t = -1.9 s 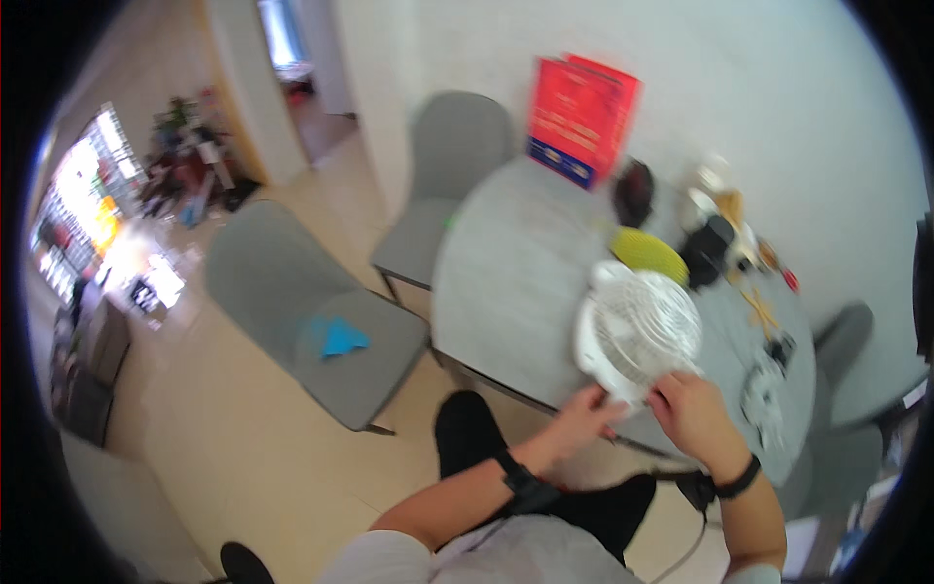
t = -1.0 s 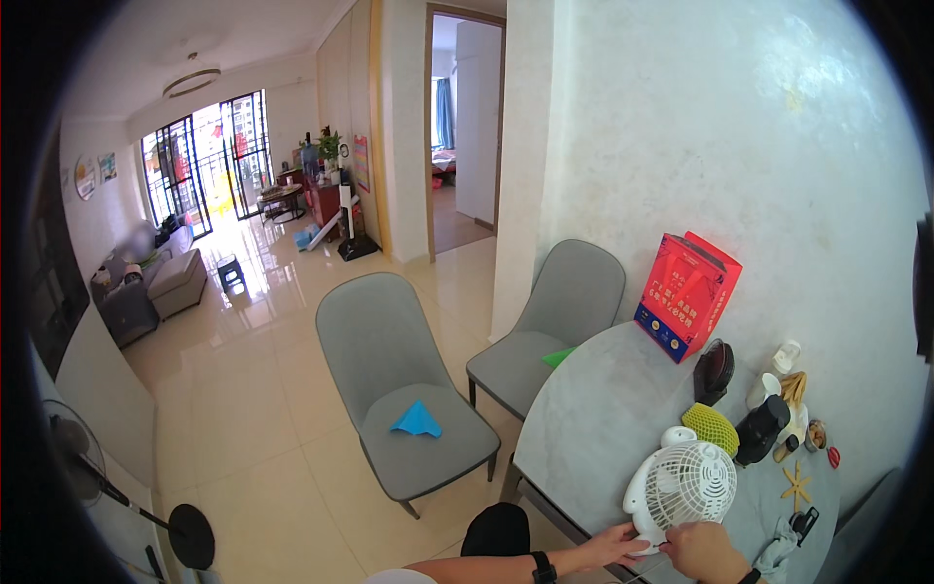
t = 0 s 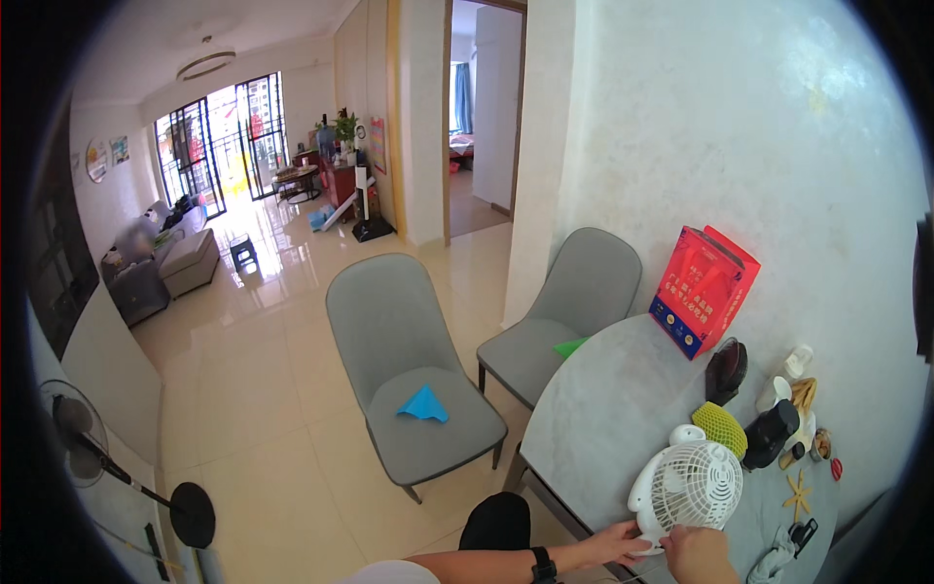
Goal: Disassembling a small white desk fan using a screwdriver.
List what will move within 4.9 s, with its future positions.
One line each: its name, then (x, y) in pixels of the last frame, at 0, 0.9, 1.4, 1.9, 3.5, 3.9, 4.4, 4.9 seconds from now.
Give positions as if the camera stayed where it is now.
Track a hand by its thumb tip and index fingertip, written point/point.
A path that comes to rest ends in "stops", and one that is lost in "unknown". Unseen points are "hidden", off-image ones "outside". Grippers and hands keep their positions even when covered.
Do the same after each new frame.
left hand: (648, 542)/(654, 530) (650, 540)/(655, 530) (647, 540)/(650, 531) (640, 544)/(644, 536) (633, 544)/(638, 535) (623, 540)/(630, 528) stops
right hand: (667, 539)/(675, 541) (670, 537)/(672, 534) (652, 545)/(661, 534) (656, 541)/(666, 532) (650, 537)/(660, 528) (654, 540)/(662, 532) (644, 536)/(658, 529) (648, 531)/(658, 520)

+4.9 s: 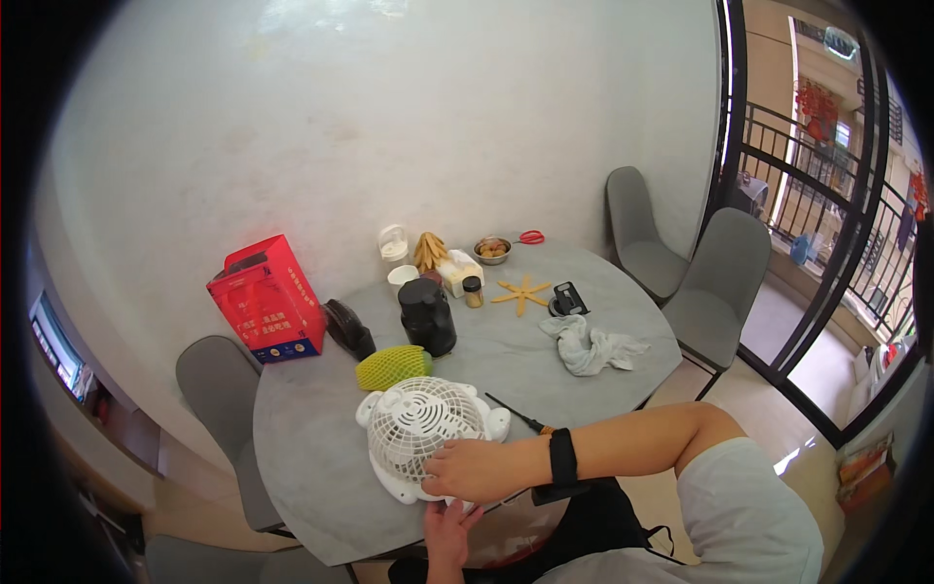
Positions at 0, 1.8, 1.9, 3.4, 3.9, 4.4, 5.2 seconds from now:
small white desk fan: (426, 435) (425, 439) (425, 439) (423, 438) (428, 442) (406, 454) (397, 458)
short black screwdriver: hidden hidden hidden hidden (526, 410) (632, 495) (490, 467)
left hand: (455, 499)/(450, 488) (468, 496)/(460, 481) (467, 497)/(460, 481) (467, 498)/(458, 482) (442, 506)/(434, 495) (372, 522)/(381, 514) (475, 535)/(462, 516)
right hand: (445, 496)/(438, 481) (464, 491)/(455, 473) (464, 491)/(458, 474) (481, 485)/(477, 472) (509, 436)/(487, 425) (686, 486)/(672, 477) (492, 473)/(483, 468)

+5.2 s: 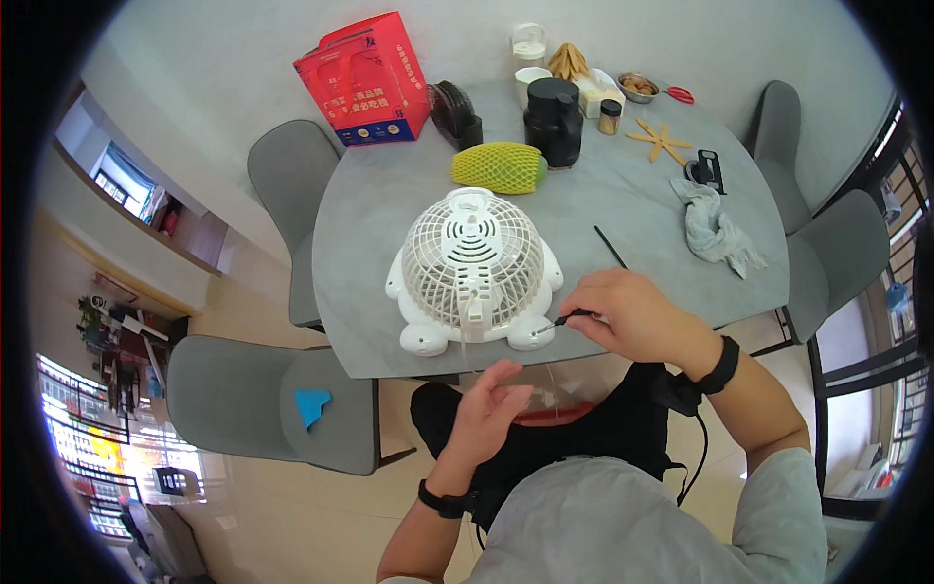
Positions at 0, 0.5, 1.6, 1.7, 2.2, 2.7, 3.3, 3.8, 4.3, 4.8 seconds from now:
small white desk fan: (473, 270) (464, 272) (452, 275) (460, 273) (465, 270) (489, 271) (489, 262) (499, 260) (507, 267) (501, 258)
short black screwdriver: (569, 317) (550, 316) hidden hidden hidden hidden hidden (477, 328) stops
left hand: (521, 392)/(516, 363) (510, 354)/(498, 329) (506, 350)/(470, 320) (508, 350)/(472, 315) (506, 352)/(475, 310) (509, 356)/(486, 304) (504, 351)/(481, 303) (483, 348)/(477, 314) (489, 354)/(486, 319) (497, 349)/(482, 307)
right hand: (577, 327)/(571, 316) (564, 314)/(565, 312) (506, 351)/(516, 342) (503, 350)/(513, 341) (494, 357)/(487, 344) (499, 355)/(493, 342) (496, 361)/(487, 344) (427, 405)/(401, 365) (461, 418)/(425, 355) (579, 154)/(591, 158)

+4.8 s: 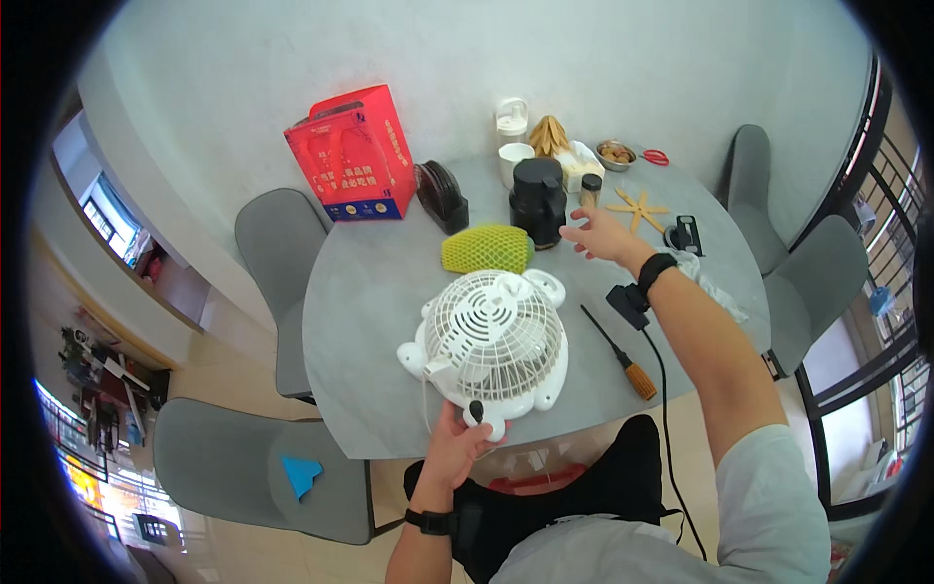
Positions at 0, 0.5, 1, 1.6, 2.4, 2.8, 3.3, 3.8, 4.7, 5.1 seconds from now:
short black screwdriver: (476, 412) (476, 412) (476, 412) (476, 412) (474, 422) (473, 427) hidden hidden (455, 441) (456, 439)
black lidded jug: (539, 201) (526, 198) (505, 189) stops
papaya in yellow foam net: (487, 250) (487, 250) (487, 250) (471, 249) stops
left hand: (490, 427)/(472, 387) (489, 433)/(472, 395) (486, 434)/(466, 396) (492, 431)/(471, 392) (500, 419)/(479, 381) (503, 415)/(478, 376) (510, 417)/(482, 379) (519, 426)/(481, 376) stops
right hand: (562, 233)/(574, 234) (536, 208)/(552, 220) (517, 198)/(534, 183) (499, 269)/(487, 222) (479, 424)/(508, 399) (489, 430)/(501, 410) (503, 412)/(501, 394) (499, 426)/(492, 409) (467, 441)/(460, 419) (479, 430)/(476, 412)

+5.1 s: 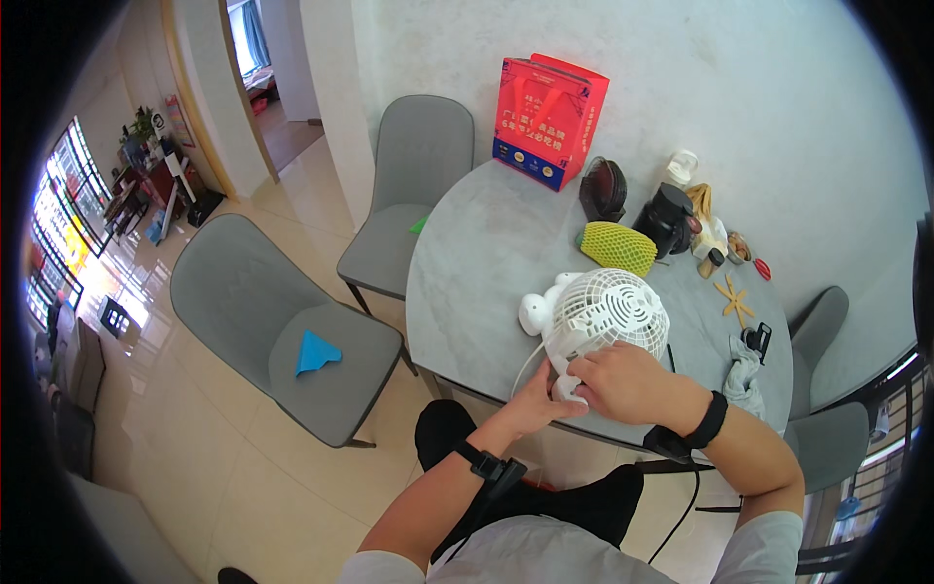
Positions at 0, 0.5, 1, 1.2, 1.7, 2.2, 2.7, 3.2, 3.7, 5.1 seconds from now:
short black screwdriver: (576, 387) (574, 387) (573, 386) (574, 386) (577, 386) (576, 386) (574, 386) (656, 387) (629, 400) (618, 415)
left hand: (585, 409)/(574, 356) (582, 409)/(573, 361) (581, 411)/(570, 353) (581, 410)/(568, 355) (580, 410)/(572, 358) (577, 412)/(564, 357) (580, 409)/(567, 355) (577, 412)/(564, 357) (577, 411)/(573, 373) (574, 420)/(569, 381)
right hand: (577, 392)/(580, 376) (587, 390)/(589, 373) (570, 389)/(575, 372) (595, 398)/(592, 379) (568, 395)/(569, 378) (580, 390)/(577, 373) (581, 388)/(578, 375) (663, 393)/(661, 385) (640, 403)/(649, 399) (634, 418)/(650, 414)

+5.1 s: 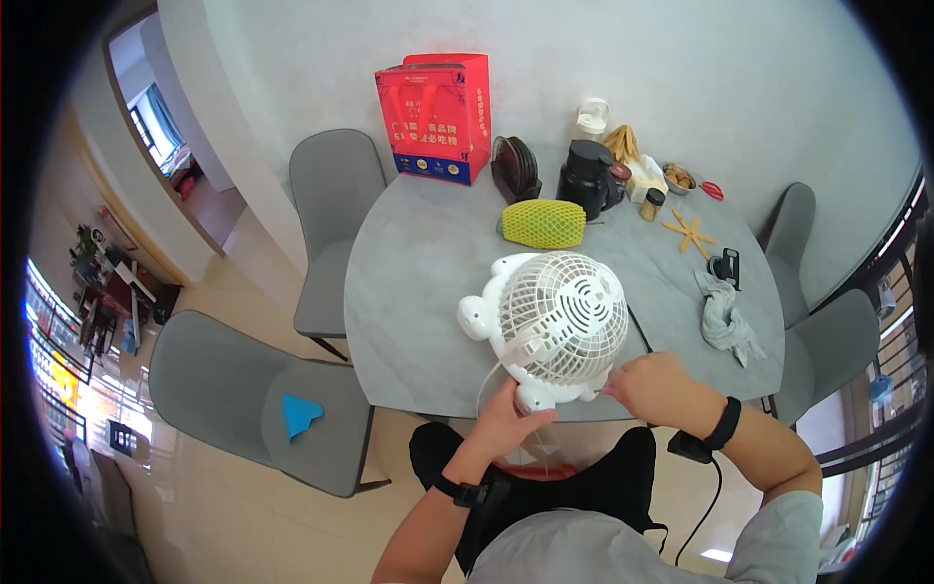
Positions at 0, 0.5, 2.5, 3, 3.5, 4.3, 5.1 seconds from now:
right hand: (612, 395)/(629, 387) (616, 400)/(629, 389) (612, 394)/(617, 386) (617, 397)/(620, 384) (603, 396)/(610, 382) stops

